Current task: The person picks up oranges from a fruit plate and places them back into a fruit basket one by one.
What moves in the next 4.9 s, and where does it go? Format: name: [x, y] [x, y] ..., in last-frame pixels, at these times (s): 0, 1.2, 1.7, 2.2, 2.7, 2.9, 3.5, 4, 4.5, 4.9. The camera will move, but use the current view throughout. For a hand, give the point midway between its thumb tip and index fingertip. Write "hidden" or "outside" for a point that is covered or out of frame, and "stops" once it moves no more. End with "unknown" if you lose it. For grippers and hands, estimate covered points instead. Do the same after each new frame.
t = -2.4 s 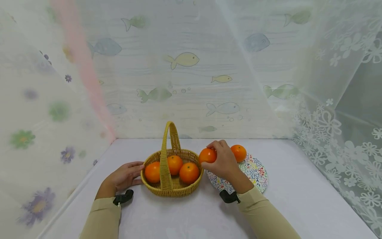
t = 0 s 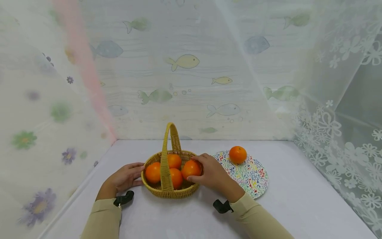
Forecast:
orange: [238, 155] [238, 155] [238, 155] [238, 155] [238, 154] [238, 154] [235, 154] [230, 153] [228, 153] [225, 151]
right hand: [187, 169] [199, 157] [212, 151] [227, 147] [234, 148] [234, 150] [231, 152] [225, 150] [223, 149] [219, 148]

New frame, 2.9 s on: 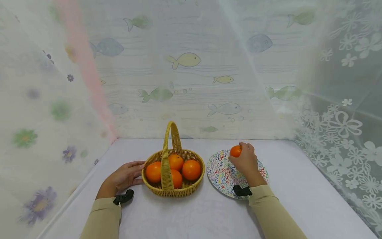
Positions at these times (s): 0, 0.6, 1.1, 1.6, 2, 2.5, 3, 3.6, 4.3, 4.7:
orange: [238, 153] [235, 154] [229, 152] [227, 152] [223, 150] [212, 156] [204, 161] [196, 169] [191, 173] [191, 174]
right hand: [234, 150] [231, 152] [225, 150] [222, 149] [218, 147] [205, 154] [197, 161] [188, 169] [183, 174] [184, 174]

